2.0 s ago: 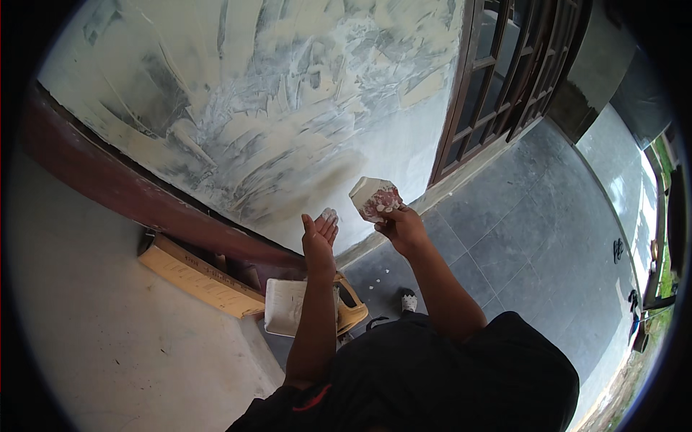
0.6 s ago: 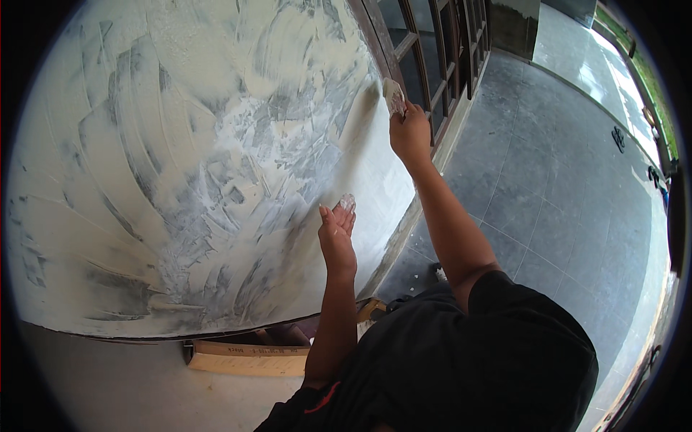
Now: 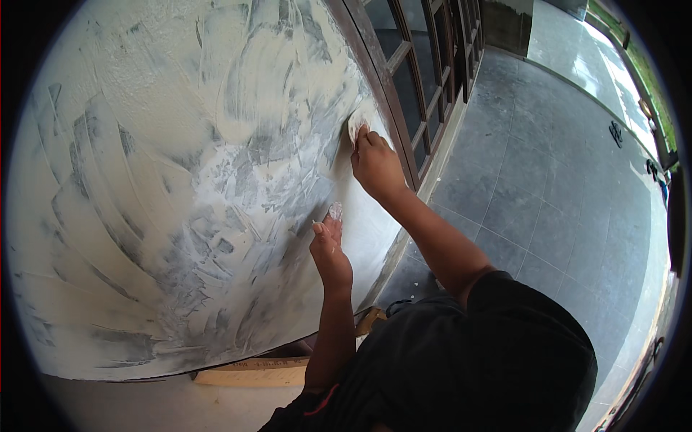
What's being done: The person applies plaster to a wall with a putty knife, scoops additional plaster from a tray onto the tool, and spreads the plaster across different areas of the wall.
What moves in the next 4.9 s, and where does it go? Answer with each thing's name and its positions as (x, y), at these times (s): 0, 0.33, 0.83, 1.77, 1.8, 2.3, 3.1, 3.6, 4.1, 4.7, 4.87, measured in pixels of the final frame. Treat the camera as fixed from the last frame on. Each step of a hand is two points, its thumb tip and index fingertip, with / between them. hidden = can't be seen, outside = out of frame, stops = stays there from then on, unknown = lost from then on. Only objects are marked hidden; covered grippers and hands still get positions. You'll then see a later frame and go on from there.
plaster-covered red putty scraper: (357, 126) (366, 103) (351, 145) (374, 112) (367, 115) (342, 165) (383, 141) (375, 123) (354, 135) (347, 196) (383, 133)
left hand: (311, 225)/(330, 211) (311, 223)/(327, 211) (312, 222)/(330, 210) (314, 218)/(330, 208) (315, 217)/(331, 207) (305, 233)/(318, 219) unknown
right hand: (357, 150)/(363, 129) (373, 134)/(377, 115) (361, 171)/(362, 149) (374, 151)/(375, 134) (370, 150)/(372, 132) (344, 194)/(348, 169) (384, 158)/(390, 136) (373, 150)/(382, 130) (359, 157)/(366, 133) (356, 219)/(354, 192) (380, 157)/(385, 135)

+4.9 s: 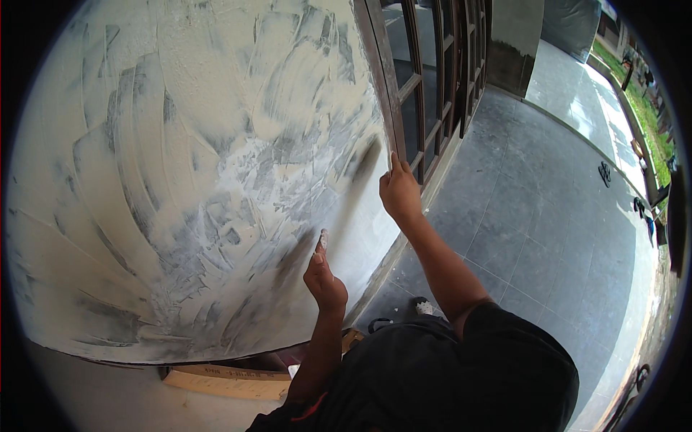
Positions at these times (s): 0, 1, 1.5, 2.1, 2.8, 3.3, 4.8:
plaster-covered red putty scraper: (389, 157) (325, 206) (361, 164) (407, 195) (400, 144) (400, 134) (404, 85)
left hand: (317, 256)/(323, 239) (306, 274)/(309, 251) (296, 288)/(297, 264) (328, 263)/(335, 246) (361, 213)/(375, 216) (361, 210)/(376, 211) (359, 213)/(370, 210)
right hand: (384, 179)/(390, 158) (333, 227)/(336, 197) (360, 180)/(371, 167) (416, 205)/(413, 200) (413, 145)/(406, 145) (412, 131)/(402, 130) (421, 85)/(408, 78)

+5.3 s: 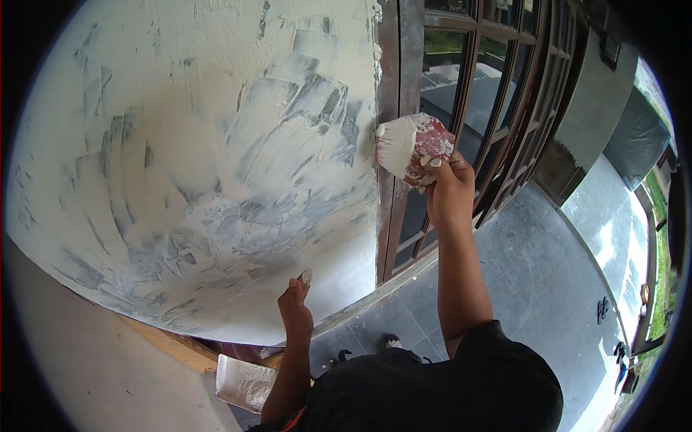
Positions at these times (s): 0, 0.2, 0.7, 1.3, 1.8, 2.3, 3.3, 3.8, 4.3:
plaster-covered red putty scraper: (414, 148) (411, 135) (414, 116) (411, 96) (410, 83) (412, 94) (410, 57) (409, 28) (411, 52)
left hand: (290, 280)/(309, 284) (291, 280)/(308, 283) (308, 279)/(323, 275) (304, 265)/(316, 252) (293, 257)/(307, 237) (291, 264)/(307, 244) (305, 266)/(319, 248) (307, 265)/(321, 246) (299, 268)/(313, 248)
right hand: (431, 153)/(423, 139) (427, 140)/(418, 126) (431, 118)/(418, 107) (433, 98)/(418, 86) (435, 85)/(419, 74) (432, 100)/(421, 85) (435, 58)/(420, 50) (439, 28)/(424, 22) (434, 55)/(424, 44)

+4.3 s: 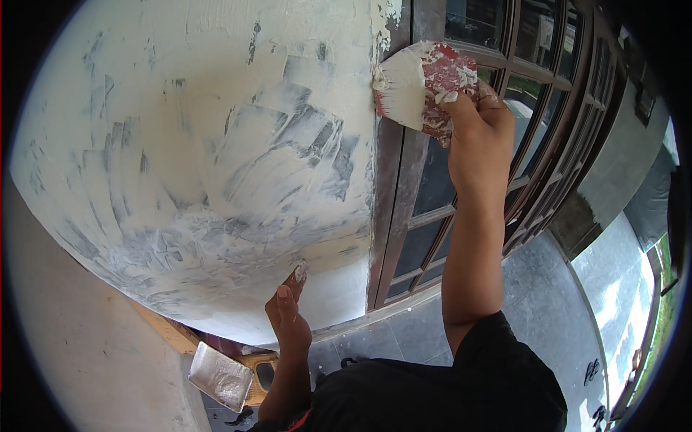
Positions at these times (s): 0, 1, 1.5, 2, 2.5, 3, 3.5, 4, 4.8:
plaster-covered red putty scraper: (425, 87) (428, 1) outside outside (414, 170) (374, 296) (354, 289) (307, 289) (339, 286)
left hand: (278, 288)/(299, 270) (274, 283)/(297, 266) (274, 282)/(297, 265) (274, 283)/(297, 266) (277, 289)/(300, 274) (262, 307)/(280, 305) (247, 305)/(265, 305) (247, 304)/(263, 305) (261, 301)/(275, 303)
right hand: (448, 94)/(441, 80) outside outside outside (441, 182)/(432, 163) (371, 308)/(372, 292) (344, 301)/(353, 291) (299, 306)/(315, 289) (331, 301)/(343, 287)

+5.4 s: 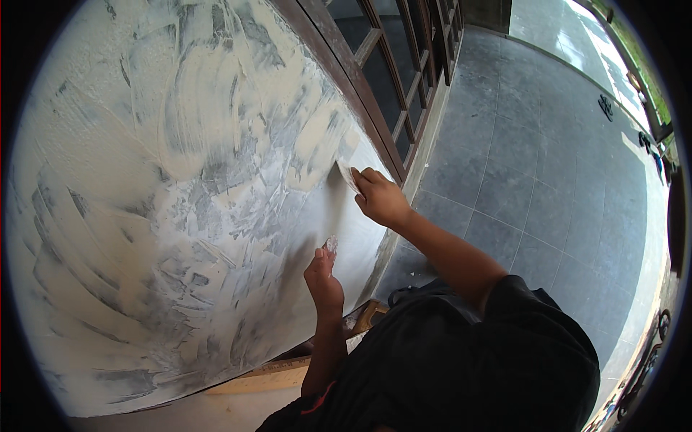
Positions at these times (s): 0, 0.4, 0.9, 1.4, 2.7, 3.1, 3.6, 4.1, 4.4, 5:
plaster-covered red putty scraper: (349, 176) (371, 161) (356, 147) (356, 180) (378, 140) (354, 154) (343, 157) (344, 191) (364, 141) (354, 192)
left hand: (316, 250)/(329, 243) (320, 248)/(333, 242) (319, 244)/(332, 240) (319, 246)/(330, 242) (319, 256)/(332, 253) (327, 254)/(339, 250) (324, 275)/(337, 270) (328, 273)/(338, 269) (330, 263)/(339, 261) (323, 273)/(332, 270)
right hand: (357, 195)/(354, 170) (374, 179)/(373, 155) (358, 169)/(357, 147) (373, 192)/(360, 175) (380, 161)/(373, 145) (354, 173)/(354, 152) (344, 176)/(349, 149) (348, 208)/(348, 182) (362, 161)/(369, 136) (360, 209)/(354, 186)

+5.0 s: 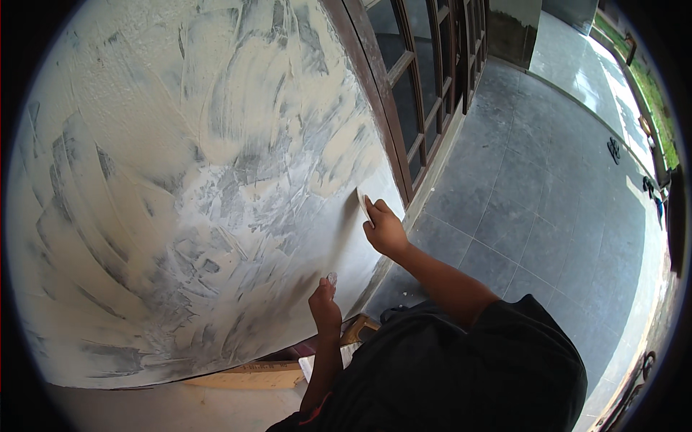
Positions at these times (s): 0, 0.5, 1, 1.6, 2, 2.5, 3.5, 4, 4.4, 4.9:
plaster-covered red putty scraper: (364, 205) (371, 204) (384, 176) (344, 165) (386, 157) (372, 164) (363, 171) (358, 187) (376, 167) (349, 188)
left hand: (324, 279)/(332, 278) (329, 273)/(337, 273) (328, 273)/(337, 274) (323, 278)/(336, 276) (326, 280)/(337, 279) (332, 278)/(343, 276) (336, 280)/(323, 260) stops
right hand: (368, 222)/(366, 199) (374, 223)/(374, 198) (383, 192)/(386, 170) (343, 187)/(353, 156) (384, 173)/(393, 150) (368, 188)/(380, 165) (359, 188)/(373, 167) (353, 205)/(368, 180) (371, 184)/(385, 161) (347, 207)/(359, 184)

